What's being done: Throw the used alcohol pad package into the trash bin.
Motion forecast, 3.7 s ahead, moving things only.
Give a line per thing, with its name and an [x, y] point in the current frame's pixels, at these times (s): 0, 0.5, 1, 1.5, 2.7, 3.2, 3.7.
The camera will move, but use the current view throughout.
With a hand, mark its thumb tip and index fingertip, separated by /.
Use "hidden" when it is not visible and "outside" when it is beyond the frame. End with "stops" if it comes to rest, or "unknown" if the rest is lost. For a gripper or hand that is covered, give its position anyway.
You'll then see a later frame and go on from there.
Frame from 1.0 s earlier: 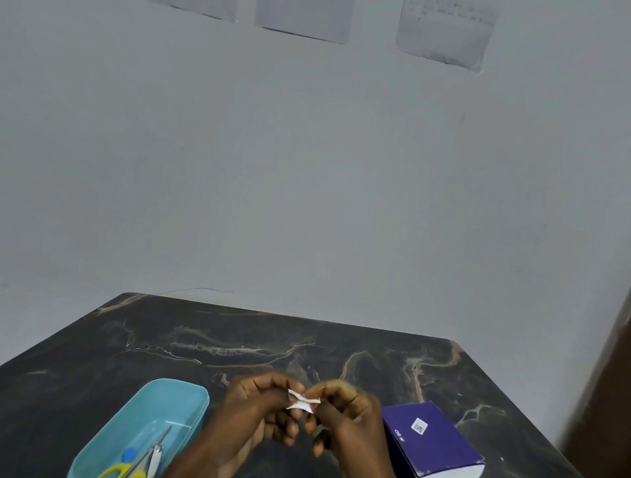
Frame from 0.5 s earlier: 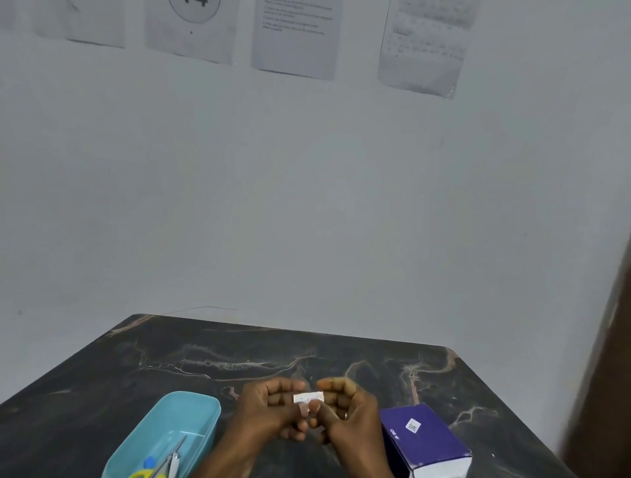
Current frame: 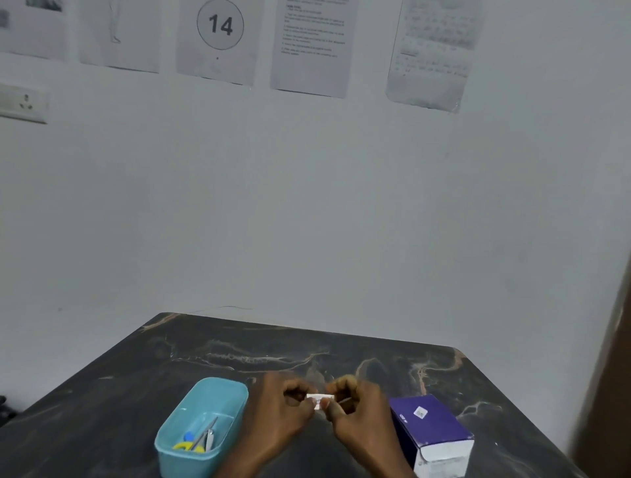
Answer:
small white alcohol pad package: [319, 399] [319, 420] [326, 429] [322, 422] outside outside outside
left hand: [315, 398]/[322, 401] [315, 428]/[323, 418] [317, 426]/[325, 418] [324, 427]/[321, 405] outside outside outside
right hand: [323, 403]/[325, 400] [319, 427]/[315, 425] [339, 433]/[331, 423] [330, 425]/[326, 418] outside outside outside

